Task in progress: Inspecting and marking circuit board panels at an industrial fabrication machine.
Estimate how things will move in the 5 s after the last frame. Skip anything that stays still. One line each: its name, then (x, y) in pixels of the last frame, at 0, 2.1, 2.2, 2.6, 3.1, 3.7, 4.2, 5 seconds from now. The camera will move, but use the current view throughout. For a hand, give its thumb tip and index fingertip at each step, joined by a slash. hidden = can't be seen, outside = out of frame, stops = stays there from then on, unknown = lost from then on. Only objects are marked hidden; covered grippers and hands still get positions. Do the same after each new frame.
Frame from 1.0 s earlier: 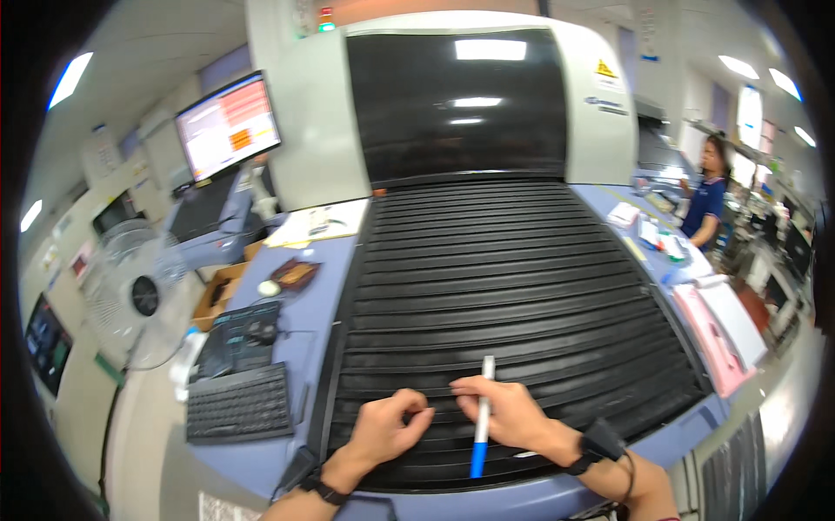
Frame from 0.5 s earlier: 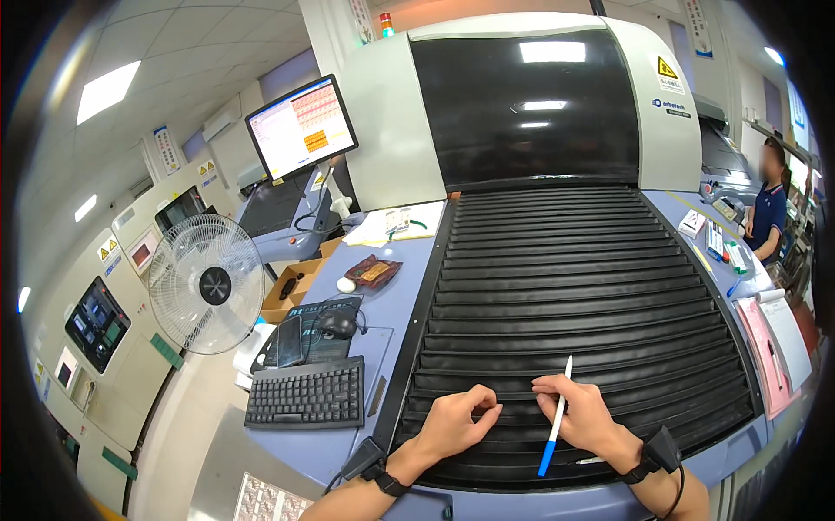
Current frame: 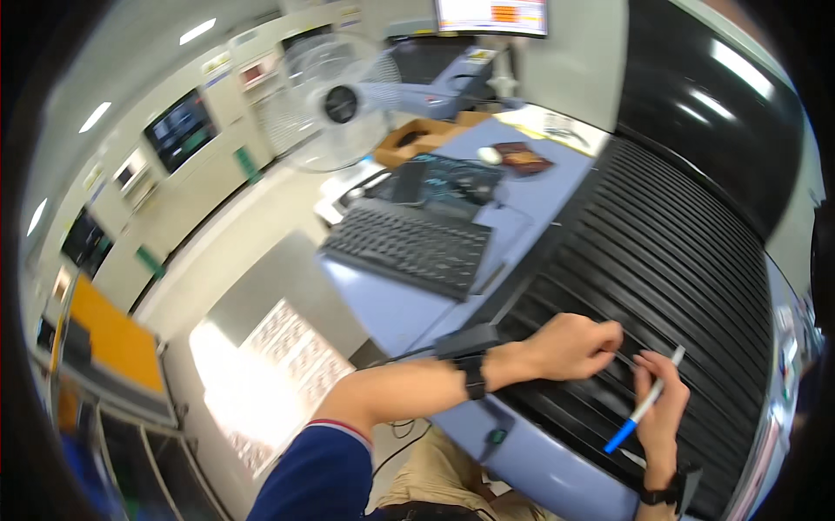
white pen with blue cap: (647, 401) (669, 382) (668, 385) (668, 377) outside (656, 503) (646, 507) (646, 509)
copper-patterned circuit board panel: hidden (711, 256) (711, 256) (659, 282) (501, 329) (540, 348) (534, 341) (525, 341)
left hand: (608, 357)/(606, 346) (569, 295)/(567, 261) (566, 298)/(563, 256) (588, 272)/(579, 240) (496, 421)/(504, 386) (374, 373)/(387, 344) (367, 362)/(380, 338) (367, 369)/(373, 326)
right hand: (639, 370)/(642, 357) (670, 366)/(680, 343) (672, 365)/(682, 344) (666, 365)/(685, 332) (652, 501)/(674, 455) (640, 476)/(638, 475) (631, 479)/(631, 480) (630, 484)/(630, 486)

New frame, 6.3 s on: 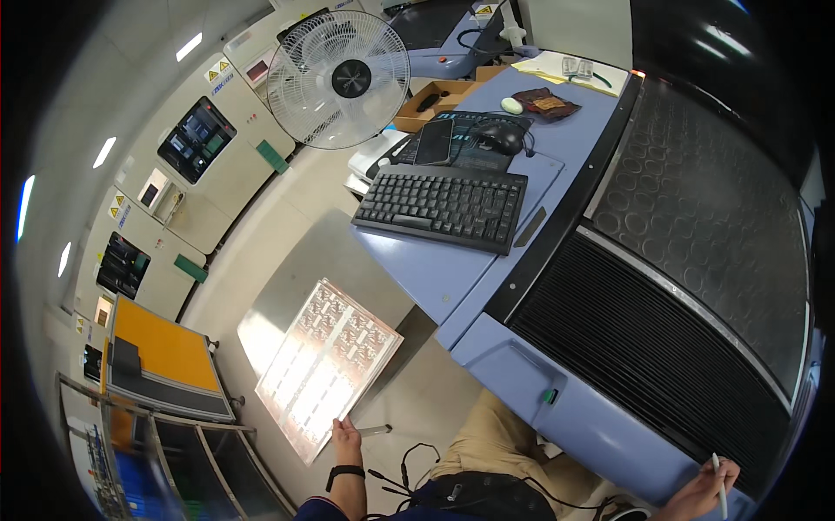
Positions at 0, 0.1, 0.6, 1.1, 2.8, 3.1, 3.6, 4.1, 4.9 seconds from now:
white pen with blue cap: (722, 490) (718, 473) (720, 478) (718, 476) hidden outside hidden hidden hidden
copper-patterned circuit board panel: (325, 365) (295, 376) (316, 367) (334, 352) stops
left hand: (324, 421)/(328, 417) (318, 425)/(323, 421) (320, 423)/(324, 417) (337, 416)/(353, 418) unknown

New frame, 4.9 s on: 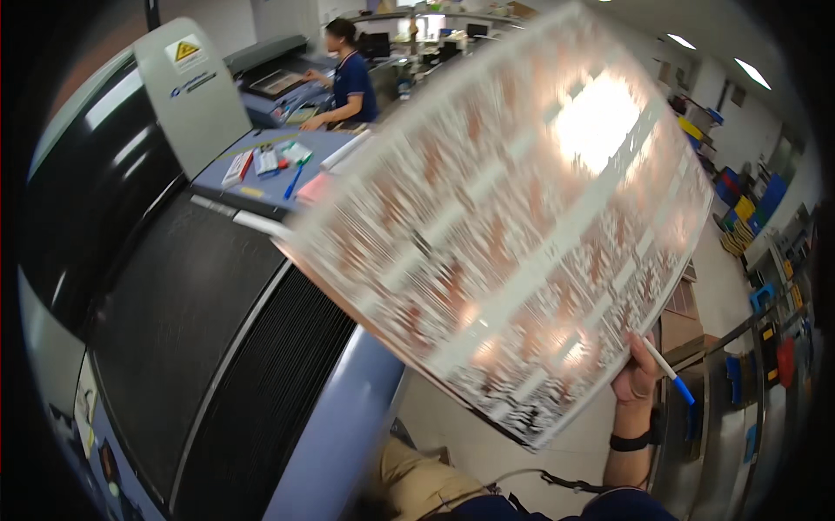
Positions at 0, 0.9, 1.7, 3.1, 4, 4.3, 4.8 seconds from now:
white pen with blue cap: (665, 369) (242, 393) (217, 391) (231, 419) (235, 413) (226, 404) (234, 398)
copper-patterned circuit board panel: (522, 234) (137, 376) (159, 367) (154, 380) stops
left hand: outside outside outside (200, 494)/(173, 485) (200, 493)/(174, 484) (187, 511)/(162, 503) (176, 484)/(163, 477)
right hand: (629, 340)/(624, 306) (189, 394)/(183, 382) (204, 392)/(198, 368) (216, 424)/(210, 401) (226, 422)/(213, 402) (213, 406)/(194, 383) (223, 403)/(206, 376)

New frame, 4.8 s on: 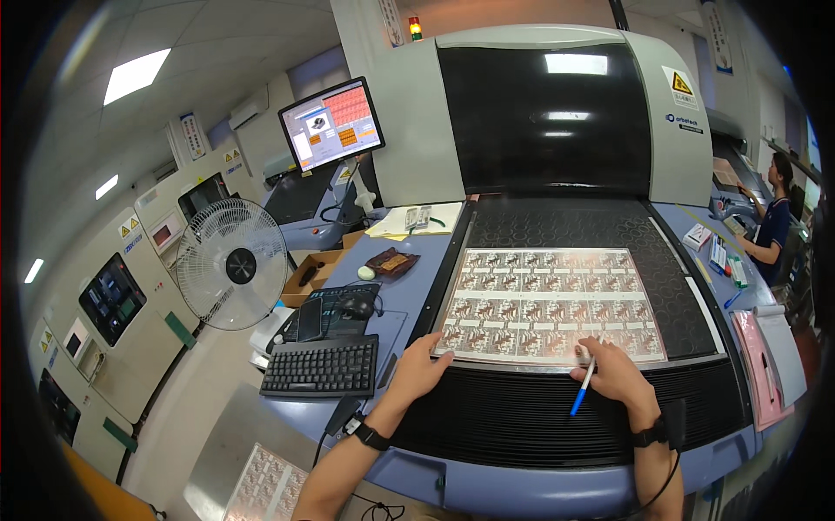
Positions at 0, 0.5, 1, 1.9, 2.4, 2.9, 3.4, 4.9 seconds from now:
white pen with blue cap: (584, 383) (624, 323) (680, 174) (647, 193) (637, 213) (642, 316) (617, 394) (608, 393)
copper-patterned circuit board panel: (548, 302) (571, 280) (571, 237) (565, 248) (569, 261) (566, 215) (553, 302) (553, 300)
left hand: (450, 352)/(442, 334) (462, 320)/(456, 264) (472, 175)/(464, 154) (496, 187)/(487, 177) (497, 199)/(492, 187) (492, 285)/(493, 281) (476, 378)/(467, 354) (321, 388)/(310, 377)
right hand: (576, 376)/(584, 347) (611, 298)/(617, 293) (628, 147)/(647, 152) (641, 180)/(642, 169) (639, 191)/(639, 181) (654, 286)/(654, 281) (606, 376)/(617, 363) (601, 379)/(612, 366)

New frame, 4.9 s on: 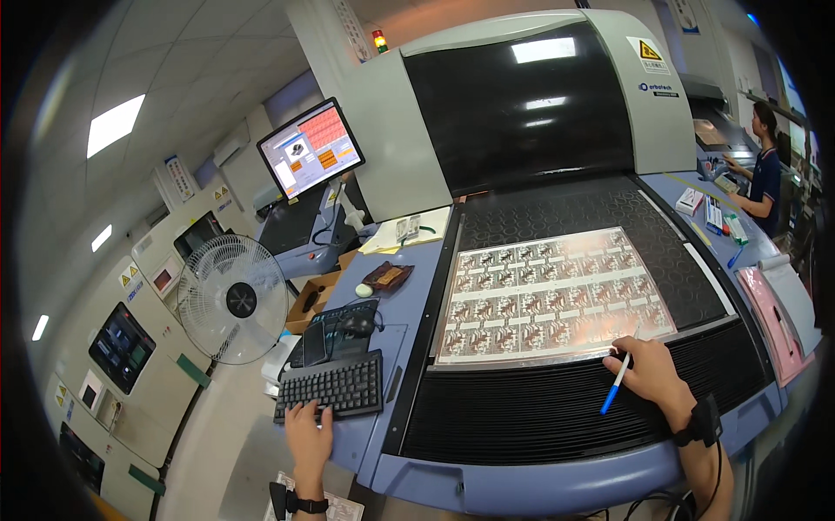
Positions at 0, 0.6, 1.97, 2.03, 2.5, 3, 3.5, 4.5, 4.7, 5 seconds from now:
white pen with blue cap: (618, 378) (546, 398) (546, 366) (547, 366) (512, 343) (507, 338) (505, 339) (548, 350) (563, 360) (562, 365)
left hand: (332, 412)/(320, 403) (518, 383)/(519, 370) (518, 405)/(509, 402) (520, 403)/(511, 402) (492, 370)/(486, 381) (480, 365)/(477, 376) (477, 365)/(474, 375) (532, 379)/(517, 384) (540, 388)/(523, 391) (538, 395)/(522, 396)
right hand: (609, 365)/(618, 350) (534, 378)/(533, 365) (535, 372)/(552, 317) (538, 368)/(560, 312) (539, 501)/(514, 512) outside outside (566, 354)/(553, 323) (581, 352)/(571, 338) (575, 357)/(568, 346)

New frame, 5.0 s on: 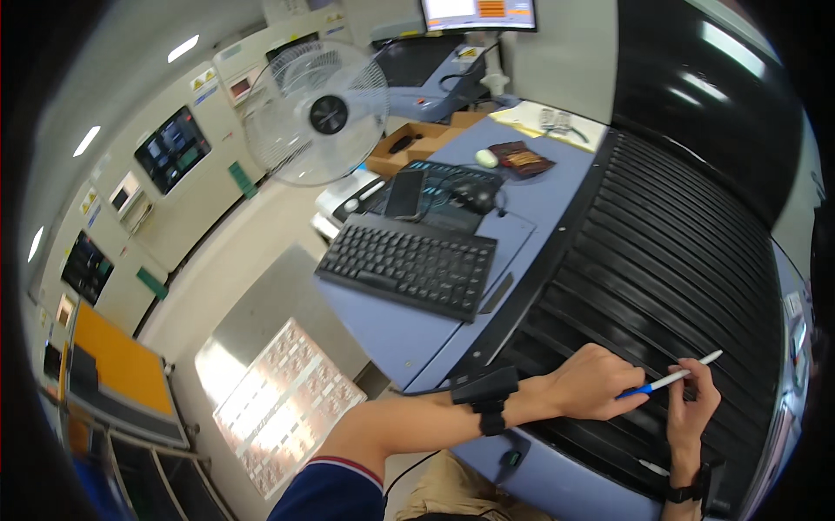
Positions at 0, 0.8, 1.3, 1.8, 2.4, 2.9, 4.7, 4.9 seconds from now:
white pen with blue cap: (669, 379) (664, 371) (658, 360) (663, 356) (672, 359) (657, 360) (695, 372) (681, 370)
left hand: (638, 398)/(623, 389) (618, 392)/(618, 382) (608, 387)/(606, 376) (601, 378)/(603, 364) (611, 375)/(609, 370) (596, 384)/(598, 379) (576, 314)/(575, 276) (583, 292)/(578, 260)
right hand: (676, 375)/(679, 361) (668, 370)/(678, 357) (658, 364)/(667, 348) (669, 356)/(678, 344) (672, 361)/(682, 346) (665, 364)/(676, 351) (694, 352)/(712, 325) (666, 366)/(697, 324)

